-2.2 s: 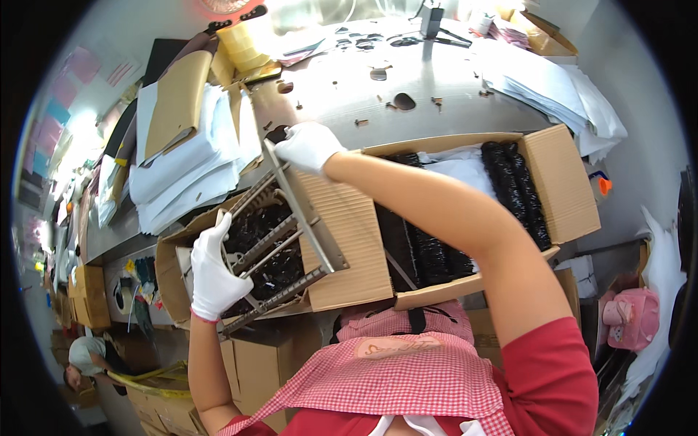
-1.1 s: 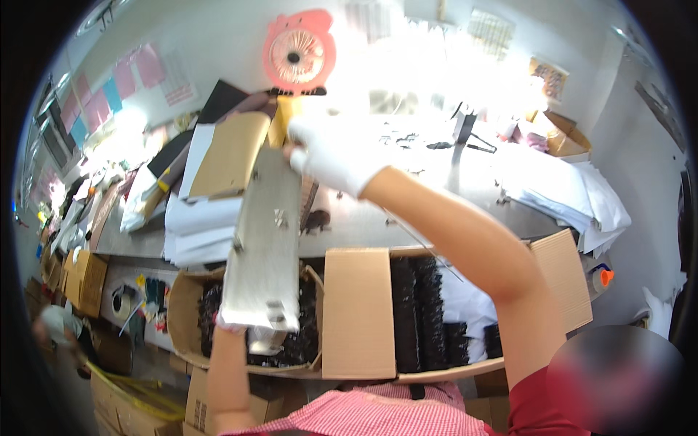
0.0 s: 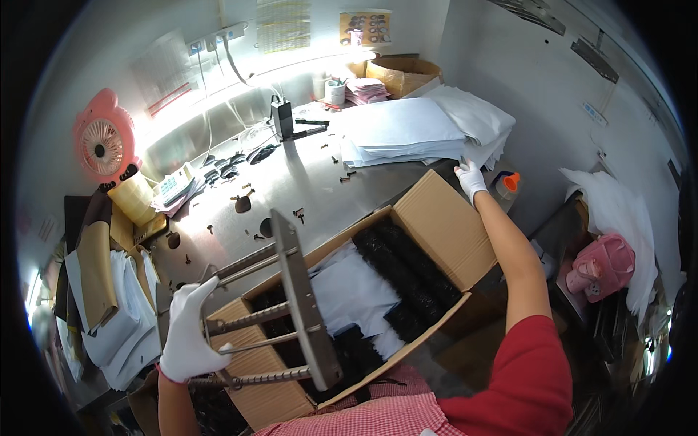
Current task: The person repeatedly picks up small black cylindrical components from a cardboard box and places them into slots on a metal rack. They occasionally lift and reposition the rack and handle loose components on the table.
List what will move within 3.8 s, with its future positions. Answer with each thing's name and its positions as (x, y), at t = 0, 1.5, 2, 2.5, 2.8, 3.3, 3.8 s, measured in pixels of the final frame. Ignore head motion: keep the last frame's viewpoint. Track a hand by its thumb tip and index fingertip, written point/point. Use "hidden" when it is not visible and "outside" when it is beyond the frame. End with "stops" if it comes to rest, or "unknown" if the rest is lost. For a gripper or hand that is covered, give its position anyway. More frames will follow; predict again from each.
left hand: (221, 354)/(204, 287) (292, 355)/(295, 341) (319, 348)/(326, 336) (314, 351)/(321, 337) (310, 341)/(316, 325) (262, 229)/(262, 220) (226, 245)/(219, 230)

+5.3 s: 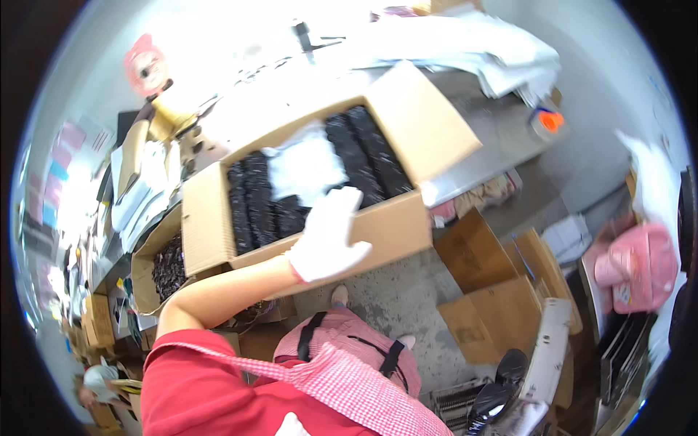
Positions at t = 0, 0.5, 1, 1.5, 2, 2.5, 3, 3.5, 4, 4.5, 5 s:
slotted metal rack: hidden hidden hidden hidden hidden hidden hidden hidden hidden (190, 52) (212, 118)
slotted metal rack: (537, 381) (292, 8) (279, 47) (241, 90) (283, 87) (279, 93) stops
stack of dark lenses: (485, 405) (418, 275) (294, 78) (269, 77) (311, 37) (306, 58) stops
stack of dark lenses: (509, 374) (440, 289) (324, 159) (248, 80) (276, 49) (272, 66) stops
left hand: (364, 244)/(354, 193) outside outside (185, 60)/(194, 58) (240, 131)/(244, 123) (263, 105)/(263, 103) (243, 135)/(247, 133) (240, 146)/(243, 136) (244, 148)/(241, 140) (216, 156)/(212, 149) (209, 191)/(210, 185)
right hand: (528, 401)/(537, 382) (440, 29)/outside (256, 63)/(259, 60) (234, 20)/(235, 39) (316, 78)/(314, 77) (359, 117)/(368, 113) unknown

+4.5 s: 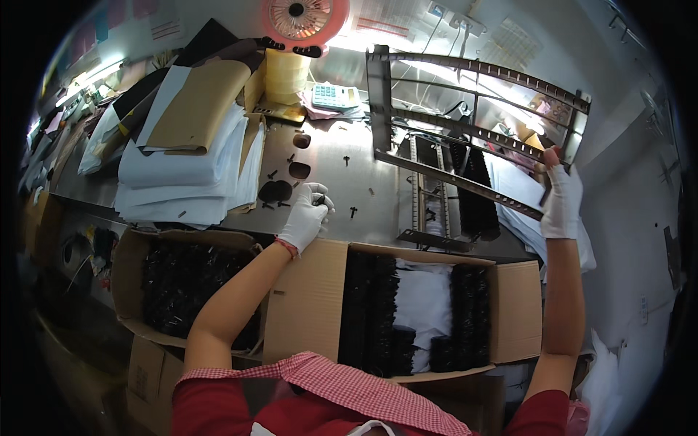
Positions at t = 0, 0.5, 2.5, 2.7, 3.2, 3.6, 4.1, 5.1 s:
slotted metal rack: (474, 131) (389, 180) hidden hidden hidden hidden hidden hidden
slotted metal rack: (438, 196) (438, 196) (438, 196) (438, 196) (419, 193) (382, 186) stops
stack of dark lenses: (483, 196) (483, 196) (483, 196) (483, 196) (482, 191) (463, 186) (457, 182) (451, 165)
stack of dark lenses: (467, 194) (467, 194) (467, 194) (467, 194) (454, 185) (415, 175) stops
left hand: (325, 206)/(325, 194) (305, 253)/(310, 247) (315, 227)/(314, 218) (321, 211)/(319, 192) (438, 240)/(440, 228) (419, 237)/(415, 233) (415, 235)/(412, 231) (430, 241)/(425, 233)
right hand: (544, 152)/(548, 147) (442, 197)/(438, 202) (458, 204)/(453, 192) (473, 242)/(473, 228) (498, 218)/(488, 213) (461, 218)/(467, 209) (446, 224)/(451, 200) (444, 194)/(443, 173)

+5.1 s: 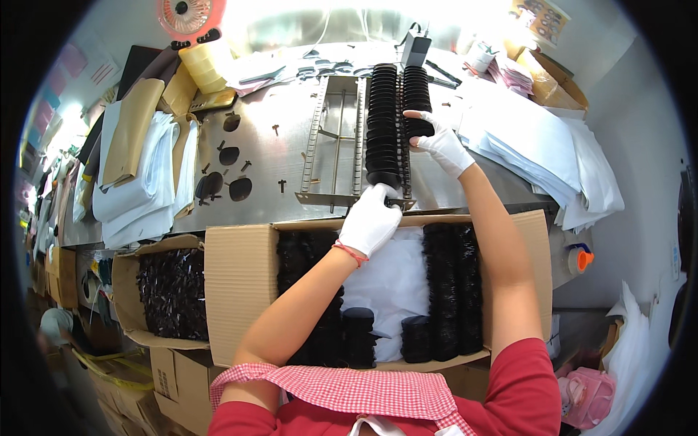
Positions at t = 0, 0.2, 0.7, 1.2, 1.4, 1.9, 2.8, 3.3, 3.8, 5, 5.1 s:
stack of dark lenses: (417, 102) (411, 105) (396, 100) (408, 89) (406, 91) (383, 204) (383, 195) (376, 187) (363, 194) (396, 327) (392, 338)
left hand: (394, 206)/(390, 195) (390, 208)/(390, 198) (384, 172)/(388, 167) (388, 209)/(391, 194) (385, 212)/(389, 196) (382, 175)/(380, 165) (396, 204)/(389, 197) (372, 177)/(363, 168) (357, 196)/(357, 176) (390, 329)/(385, 320) (397, 333)/(388, 325)
right hand: (412, 141)/(408, 115) (412, 142)/(409, 116) (400, 178)/(392, 153) (408, 117)/(404, 94) (404, 118)/(399, 95) (414, 138)/(400, 115) (401, 90)/(393, 75) (388, 164)/(375, 156) (391, 74)/(389, 64) (412, 317)/(412, 309) (407, 312)/(410, 307)

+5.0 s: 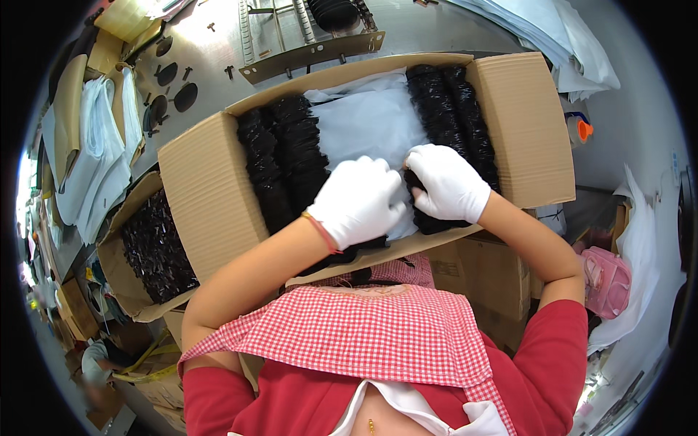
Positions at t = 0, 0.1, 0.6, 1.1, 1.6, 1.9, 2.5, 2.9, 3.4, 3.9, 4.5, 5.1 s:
stack of dark lenses: (401, 191) (400, 207) (362, 216) stops
stack of dark lenses: (332, 12) (332, 12) (332, 12) outside outside outside outside (291, 56) (297, 41) (301, 40) (298, 52) (303, 41)
left hand: (394, 199)/(386, 189) (403, 203)/(391, 196) (379, 178)/(368, 172) (349, 29)/outside (315, 10)/(309, 2) (304, 46)/(302, 40) (332, 1)/outside outside outside outside outside outside
right hand: (417, 180)/(415, 170) (409, 176)/(411, 168) (406, 142)/(402, 129) (290, 84)/(279, 60) (289, 91)/(283, 60) (285, 51)/(314, 1) (314, 46)/(319, 23) (312, 52)/(316, 26) (304, 32)/(326, 6) (292, 29)/(302, 4) (304, 33)/(305, 16) (290, 23)/outside

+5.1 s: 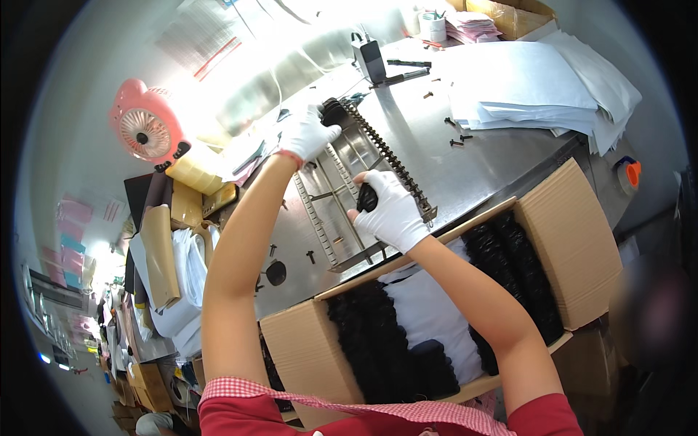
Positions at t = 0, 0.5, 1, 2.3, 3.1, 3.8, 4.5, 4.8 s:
slotted metal rack: (351, 191) (351, 191) (351, 191) (314, 219) (223, 374) (330, 312) hidden hidden
thin metal rod: hidden hidden hidden (383, 258) (447, 197) hidden hidden hidden
stack of dark lenses: (368, 197) (365, 205) (379, 280) hidden hidden hidden hidden hidden
left hand: (330, 131)/(323, 123) (325, 112)/(320, 111) (394, 265)/(374, 231) (296, 275)/(202, 245) (216, 384)/(192, 359) (289, 359)/(264, 304) (292, 309)/(288, 286) (364, 348)/(366, 336)
right hand: (350, 214)/(356, 181) (353, 214)/(354, 181) (372, 299)/(362, 247) (450, 100)/(388, 148) (554, 140)/(543, 146) (576, 149)/(578, 139) unknown

